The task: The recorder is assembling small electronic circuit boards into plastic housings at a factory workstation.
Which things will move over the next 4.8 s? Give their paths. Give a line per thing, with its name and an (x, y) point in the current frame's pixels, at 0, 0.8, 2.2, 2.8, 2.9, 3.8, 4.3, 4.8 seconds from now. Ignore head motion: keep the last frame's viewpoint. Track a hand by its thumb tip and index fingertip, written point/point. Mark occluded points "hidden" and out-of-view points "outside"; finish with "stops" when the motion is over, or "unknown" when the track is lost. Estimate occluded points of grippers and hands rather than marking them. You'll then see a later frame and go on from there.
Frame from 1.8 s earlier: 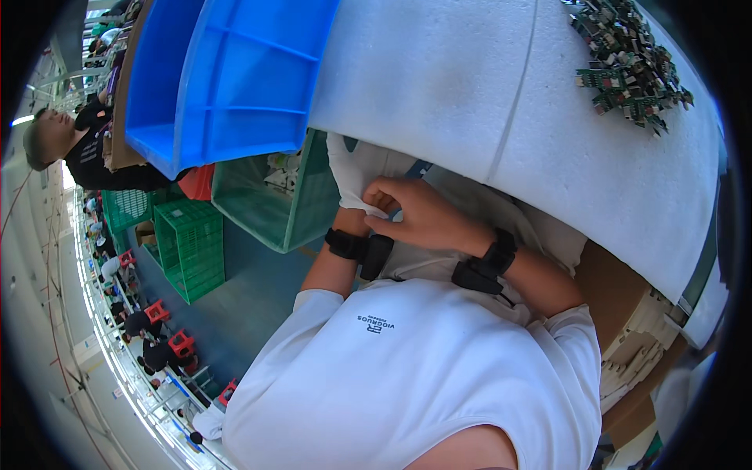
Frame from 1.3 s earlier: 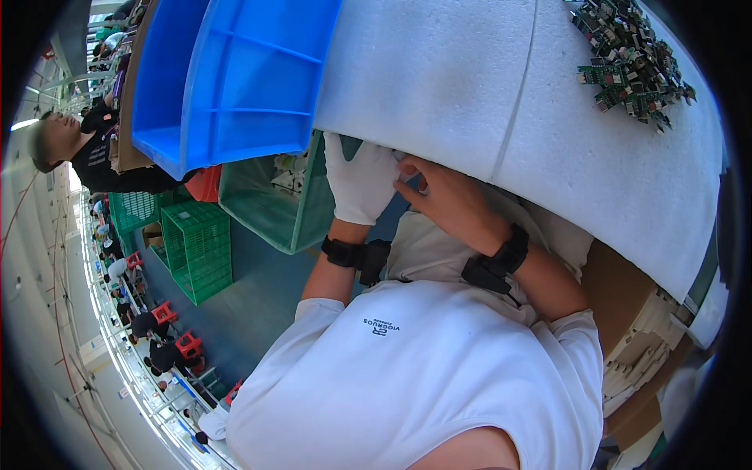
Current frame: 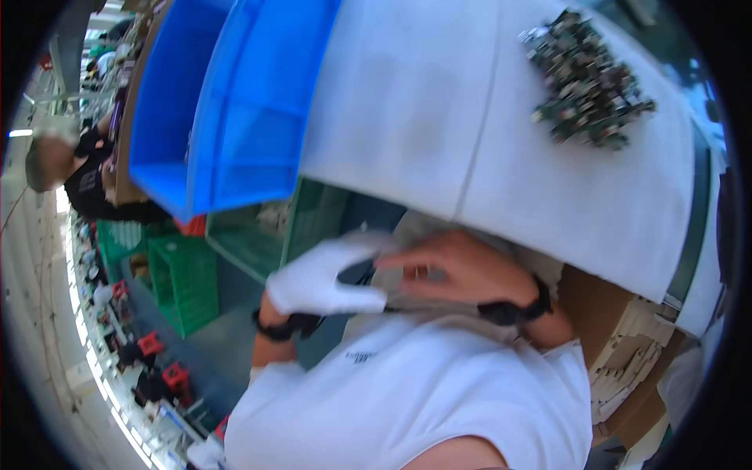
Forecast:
cream handheld fan housing: hidden hidden (697, 174) (636, 258) (625, 259) (633, 241) (631, 233) (629, 253)
small green circuit board: hidden hidden (540, 178) (540, 178) (540, 178) hidden hidden (603, 225)
left hand: (376, 307)/(392, 246) (536, 137)/(537, 112) (516, 150)/(536, 140) (526, 190)/(559, 163) (527, 196)/(557, 166) (568, 298)/(602, 300) (556, 269)/(584, 267) (589, 241)/(611, 209)
right hand: (413, 288)/(380, 266) (627, 9)/(624, 18) (692, 186)/(703, 159) (622, 278)/(641, 238) (616, 281)/(637, 239) (608, 263)/(611, 228) (603, 226)/(615, 221) (619, 248)/(620, 243)

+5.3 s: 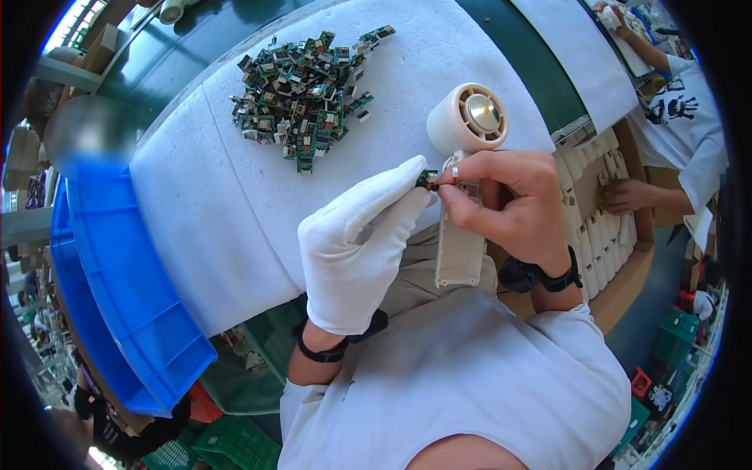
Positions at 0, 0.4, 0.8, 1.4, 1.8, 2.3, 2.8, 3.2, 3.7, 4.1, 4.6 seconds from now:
cream handheld fan housing: (463, 179) (463, 182) (463, 182) (459, 179) (459, 186) (460, 186) (463, 183) (459, 183) (459, 185) (458, 183) (432, 186)
small green circuit board: (427, 180) (428, 186) (428, 191) (436, 187) (438, 191) (447, 184) (437, 184) (436, 181) (443, 194) (433, 203) (421, 214)
left hand: (414, 202)/(412, 166) (417, 209)/(414, 171) (417, 214)/(415, 175) (414, 213)/(419, 176) (413, 214)/(420, 178) (420, 214)/(435, 173) (420, 208)/(416, 171) (421, 208)/(416, 171) (422, 225)/(430, 184) (420, 231)/(432, 188) (357, 206)/(327, 166)
right hand: (453, 191)/(450, 182) (453, 197)/(451, 187) (452, 200)/(449, 188) (448, 195)/(445, 182) (450, 202)/(450, 192) (451, 201)/(449, 190) (463, 190)/(458, 170) (460, 186)/(447, 172) (454, 204)/(445, 186) (447, 202)/(439, 187) (481, 150)/(471, 93)

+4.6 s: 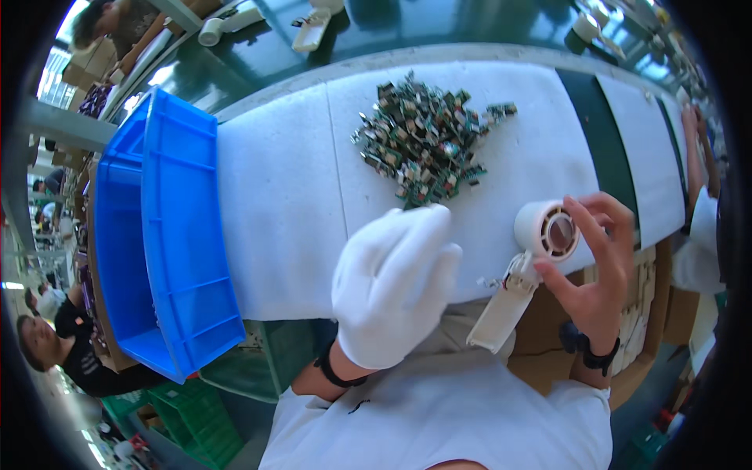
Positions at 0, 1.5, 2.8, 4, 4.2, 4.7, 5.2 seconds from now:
cream handheld fan housing: (523, 273) (393, 26) stops
cream handheld fan housing: hidden outside (540, 243) (538, 240) (537, 241) (538, 246) (540, 252)
small green circuit board: hidden hidden hidden hidden (473, 246) (496, 224) (512, 250)
left hand: (448, 261)/(447, 224) (426, 236)/(429, 206) (403, 274)/(434, 247) (388, 297)/(417, 281) (458, 265)/(471, 238) (494, 243)/(502, 203) (494, 264)/(512, 231)
right hand: (554, 246)/(569, 201) outside (541, 264)/(531, 240) (524, 241)/(528, 223) (525, 234)/(529, 226) (522, 244)/(526, 238) (526, 257)/(534, 248)

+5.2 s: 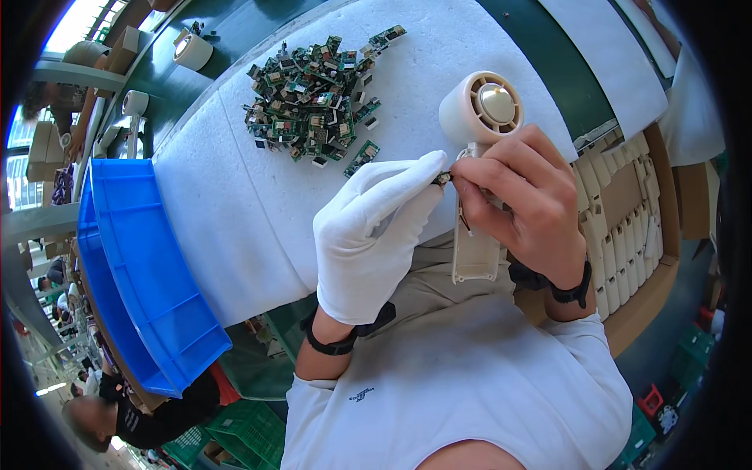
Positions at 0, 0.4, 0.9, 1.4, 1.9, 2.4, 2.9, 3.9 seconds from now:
cream handheld fan housing: (477, 170) (476, 174) (478, 186) (477, 182) (481, 182) (475, 182) stops
left hand: (428, 201)/(432, 157) (431, 202)/(429, 163) (436, 203)/(440, 174) (427, 192)/(420, 159) (429, 199)/(426, 160) (432, 196)/(431, 159) (429, 196)/(432, 161) (430, 203)/(435, 168)
right hand: (464, 181)/(463, 168) (463, 186)/(460, 174) (467, 195)/(464, 188) (499, 214)/(481, 191) (461, 221)/(453, 196) (493, 178)/(487, 164) (475, 178)/(471, 165) (470, 179)/(466, 169)

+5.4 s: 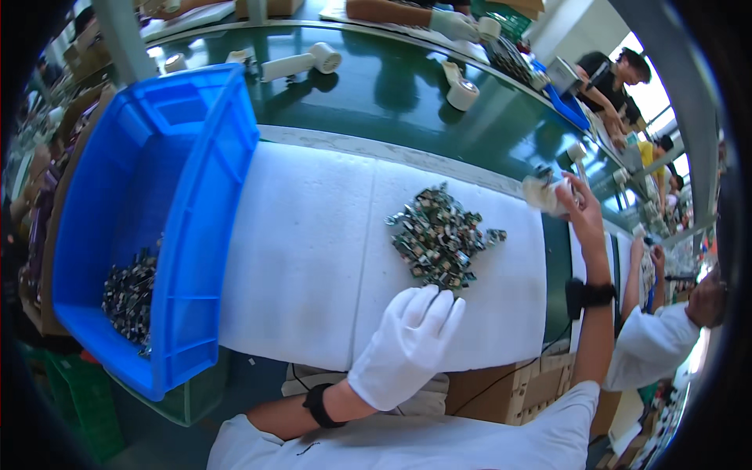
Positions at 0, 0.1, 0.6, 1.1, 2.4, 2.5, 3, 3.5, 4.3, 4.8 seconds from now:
cream handheld fan housing: (548, 194) (536, 156) (515, 134) stops
cream handheld fan housing: (458, 88) (458, 88) (447, 78) (475, 219) (502, 324) (503, 322) (502, 323) (502, 320) (499, 324) (498, 330)
small green circuit board: hidden hidden hidden hidden (463, 384) (465, 384) (476, 382) (475, 380) (477, 361) (480, 319)
left hand: (443, 340)/(462, 303) (437, 333)/(457, 298) (441, 336)/(462, 305) (434, 335)/(454, 316) (444, 385)/(476, 373) (444, 385)/(475, 371) (450, 379)/(483, 367) (450, 377)/(483, 366) (461, 369)/(486, 351) (465, 330)/(481, 309)
right hand: (559, 190)/(561, 177) (547, 151)/(551, 149) (438, 85)/(457, 80) (510, 233)/(508, 188) (475, 344)/(471, 328) (475, 342)/(475, 327) (486, 331)/(482, 320) (480, 327)/(485, 317) (478, 330)/(485, 321) (487, 331)/(491, 324)

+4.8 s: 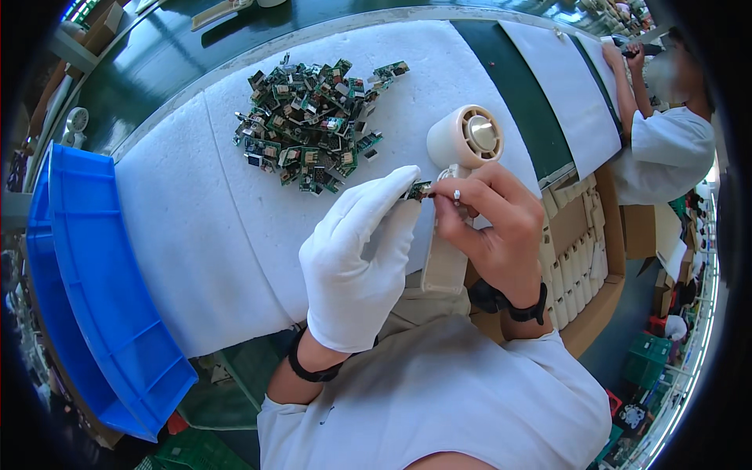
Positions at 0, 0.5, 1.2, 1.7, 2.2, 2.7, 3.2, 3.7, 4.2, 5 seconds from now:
cream handheld fan housing: (455, 194) (455, 203) (450, 210) (456, 202) (459, 206) (459, 207) (459, 207) (459, 202) (475, 117) outside
small green circuit board: (417, 190) (427, 203) (430, 211) (438, 202) (434, 201) (439, 205) (446, 209) (449, 172) (450, 140) hidden
left hand: (407, 213)/(409, 177) (413, 221)/(420, 186) (413, 233)/(423, 198) (418, 216)/(425, 182) (419, 220)/(425, 187) (422, 226)/(431, 193) (424, 241)/(437, 201) (429, 245)/(441, 202) (307, 183)/(279, 149) (319, 192)/(306, 167)
right hand: (444, 199)/(442, 188) (445, 209)/(445, 200) (438, 219)/(436, 206) (448, 212)/(448, 195) (456, 232)/(456, 218) (454, 217)/(455, 201) (452, 217)/(450, 209) (457, 215)/(459, 196) (470, 98)/(442, 36) outside

